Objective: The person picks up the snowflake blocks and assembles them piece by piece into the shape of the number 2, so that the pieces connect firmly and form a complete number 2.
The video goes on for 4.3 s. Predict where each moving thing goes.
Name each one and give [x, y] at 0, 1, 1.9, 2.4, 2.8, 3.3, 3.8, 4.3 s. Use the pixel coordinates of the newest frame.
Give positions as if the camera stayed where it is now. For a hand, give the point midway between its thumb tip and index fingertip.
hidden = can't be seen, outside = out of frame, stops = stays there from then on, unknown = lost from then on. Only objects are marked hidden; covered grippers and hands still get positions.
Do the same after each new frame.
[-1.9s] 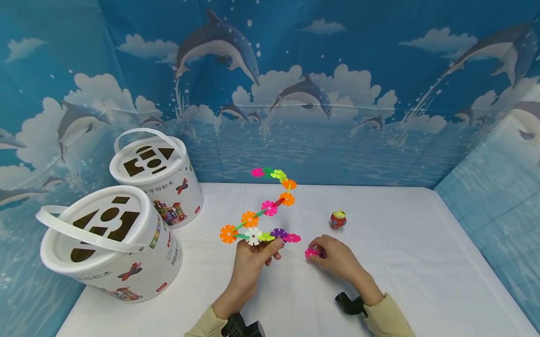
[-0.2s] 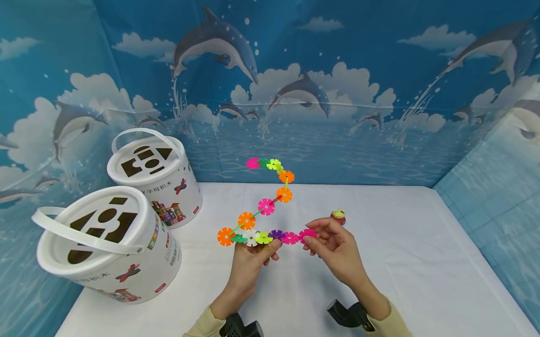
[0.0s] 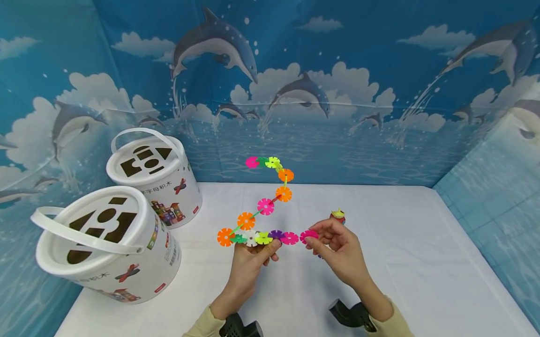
pink snowflake block: [309, 237] [306, 245] [305, 247] [304, 245] [305, 243] [302, 244] [295, 250] [292, 246]
left hand: [285, 240] [287, 244] [290, 247] [287, 244] [289, 243] [301, 252] [301, 254] [296, 250]
right hand: [318, 236] [314, 245] [313, 247] [314, 242] [315, 244] [313, 245] [307, 250] [313, 238]

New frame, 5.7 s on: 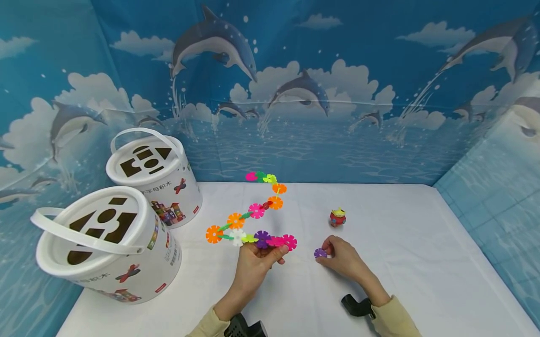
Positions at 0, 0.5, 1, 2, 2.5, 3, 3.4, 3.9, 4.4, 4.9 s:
purple snowflake block: [321, 254] [310, 247] [307, 239] [301, 243] [300, 247] [299, 248] [300, 246] [302, 246] [307, 249] [308, 246]
right hand: [329, 255] [319, 247] [317, 236] [314, 248] [312, 256] [311, 255] [310, 253] [308, 247] stops

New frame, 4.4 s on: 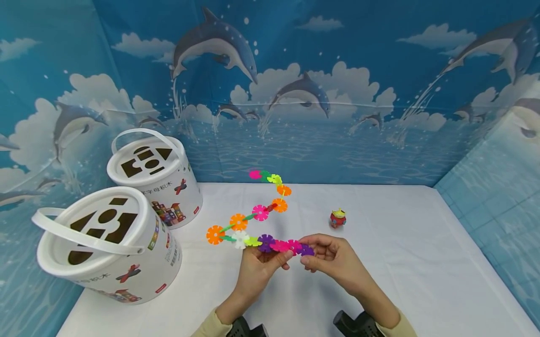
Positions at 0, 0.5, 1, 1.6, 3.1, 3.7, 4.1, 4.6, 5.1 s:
multicolored snowflake block assembly: [260, 213] [258, 213] [264, 205] [272, 198] [271, 239] [273, 243] stops
pink snowflake block: [294, 246] [295, 245] [300, 239] [303, 234] [299, 253] [300, 257] [303, 262] stops
purple snowflake block: [306, 250] [308, 247] [312, 241] [316, 236] [310, 251] [308, 256] [310, 261] stops
left hand: [299, 251] [300, 250] [294, 246] [244, 217] [255, 266] [255, 264] [257, 264] [257, 260] [256, 258]
right hand: [309, 251] [310, 247] [314, 242] [318, 237] [313, 253] [315, 258] [318, 263] stops

